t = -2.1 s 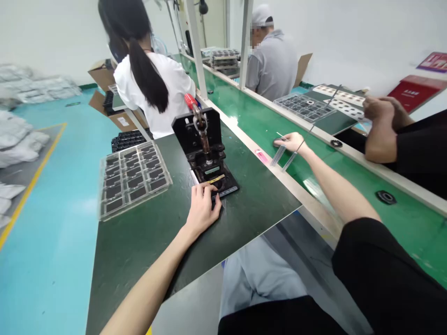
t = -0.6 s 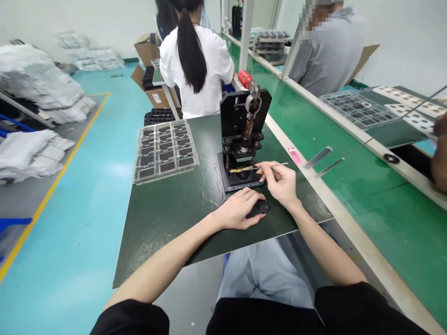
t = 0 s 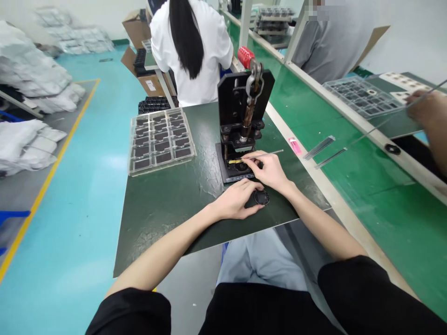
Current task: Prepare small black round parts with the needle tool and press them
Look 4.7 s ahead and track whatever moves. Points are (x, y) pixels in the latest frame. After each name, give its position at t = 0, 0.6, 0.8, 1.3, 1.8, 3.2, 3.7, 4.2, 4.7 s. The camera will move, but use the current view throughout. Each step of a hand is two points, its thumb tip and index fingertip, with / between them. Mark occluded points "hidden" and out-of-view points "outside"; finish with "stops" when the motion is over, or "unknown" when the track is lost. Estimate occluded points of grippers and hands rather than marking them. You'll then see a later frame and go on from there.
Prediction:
thin metal needle tool: (264, 154) (262, 151) (262, 152) (263, 151) (286, 181) (270, 185) (312, 168) (272, 179) (282, 180)
left hand: (263, 207)/(263, 193) (267, 213)/(260, 189) (264, 216)/(267, 193) (262, 210)/(260, 190) (264, 211)/(257, 178) (264, 209)/(256, 177) (263, 208)/(253, 179) (264, 186)/(266, 179) (264, 192)/(261, 201)
right hand: (244, 160)/(241, 163) (241, 158)/(241, 163) (241, 158)/(241, 163) (241, 158)/(242, 164) (265, 188)/(267, 194) (261, 192)/(262, 199) (282, 175)/(281, 183) (281, 169)/(269, 157) (264, 187)/(258, 188)

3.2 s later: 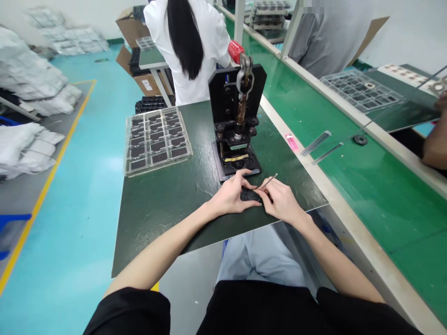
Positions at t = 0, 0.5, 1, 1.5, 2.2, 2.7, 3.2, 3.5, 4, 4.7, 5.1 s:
thin metal needle tool: (266, 182) (308, 163) (268, 176) (277, 176) (286, 185) (275, 188) (279, 178) (320, 193) (262, 207) (255, 165) (259, 171)
small black round part: (249, 195) (249, 194) (253, 197) (253, 197) (253, 197) (252, 196) (253, 195) (249, 194) (249, 195) (247, 161) (236, 162)
left hand: (261, 206)/(253, 174) (260, 205)/(250, 177) (260, 183)/(262, 176) (259, 190)/(257, 198) (261, 207)/(260, 185) (260, 205)/(259, 186) (262, 205)/(255, 189) (265, 203)/(250, 183) (238, 172)/(237, 172) (223, 160)/(222, 163) (225, 164)/(225, 163)
right hand: (257, 189)/(259, 196) (278, 172)/(277, 179) (276, 165)/(264, 154) (259, 184)/(254, 186) (271, 188)/(266, 192) (264, 191)/(261, 198) (269, 182)/(266, 193) (305, 183)/(297, 171) (246, 202)/(253, 187) (240, 167)/(238, 157) (247, 165)/(244, 160)

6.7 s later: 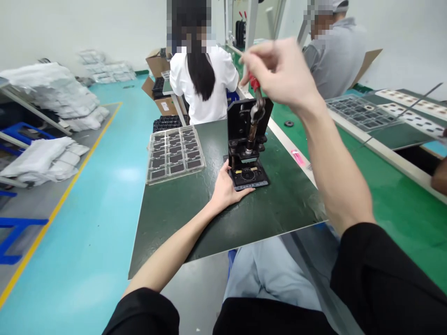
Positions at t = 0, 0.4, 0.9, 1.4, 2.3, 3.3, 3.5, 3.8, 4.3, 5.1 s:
thin metal needle tool: (241, 54) hidden hidden hidden hidden (306, 142) (306, 142) (306, 142) (373, 214) (286, 160)
small black round part: (248, 174) (248, 174) (247, 172) (259, 172) hidden (377, 162) (377, 162) (377, 162) hidden hidden
small black round part: (289, 123) (289, 123) (289, 123) (289, 123) (289, 123) (289, 123) (306, 128) (335, 136) (380, 185) (262, 206)
left hand: (251, 190)/(230, 162) (250, 188)/(230, 164) (248, 188)/(230, 163) (247, 187)/(231, 166) (246, 186)/(231, 170) (246, 186)/(232, 169) (247, 186)/(232, 169) (246, 187)/(233, 171) (254, 193)/(251, 182) (267, 217)/(267, 202)

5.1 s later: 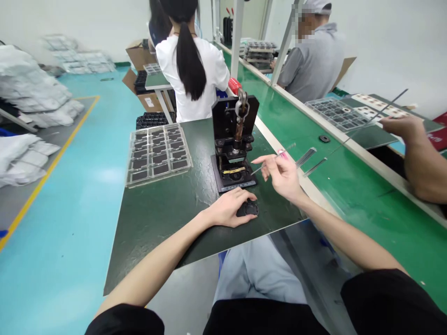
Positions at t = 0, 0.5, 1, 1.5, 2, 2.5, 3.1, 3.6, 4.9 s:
thin metal needle tool: (272, 160) (252, 166) (255, 164) (251, 162) (252, 160) (251, 160) (251, 160) (273, 171) (271, 194)
small black round part: (249, 208) (248, 208) (250, 207) (247, 202) stops
left hand: (255, 218)/(255, 202) (258, 220)/(255, 202) (256, 220)/(257, 203) (259, 217)/(249, 195) (254, 214)/(252, 196) (259, 213)/(250, 195) (256, 208)/(246, 194) stops
right hand: (265, 160)/(253, 167) (241, 166)/(236, 173) (245, 165)/(242, 174) (237, 169)/(238, 177) (237, 168)/(236, 173) (237, 167)/(237, 173) (237, 168)/(237, 173) (259, 175)/(259, 179) (257, 195)/(259, 202)

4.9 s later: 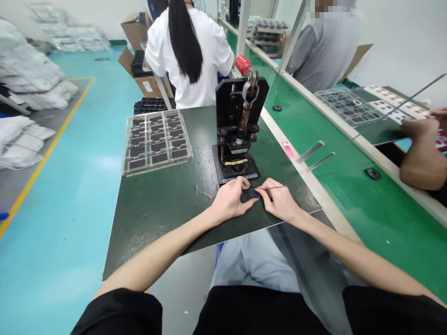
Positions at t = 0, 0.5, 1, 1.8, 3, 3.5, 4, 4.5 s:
thin metal needle tool: (272, 188) (286, 204) (266, 183) (272, 193) (270, 175) (265, 177) (296, 164) (281, 199)
left hand: (256, 200)/(248, 188) (261, 198)/(253, 184) (265, 197)/(265, 206) (262, 205)/(263, 211) (257, 200)/(253, 185) (257, 201)/(254, 186) (257, 200)/(251, 187) (243, 179)/(239, 177)
right hand: (258, 188)/(260, 195) (275, 183)/(268, 182) (279, 185)/(276, 166) (265, 199)/(264, 204) (265, 182)/(265, 185) (258, 187)/(261, 193) (270, 174)/(274, 181) (263, 192)/(259, 187)

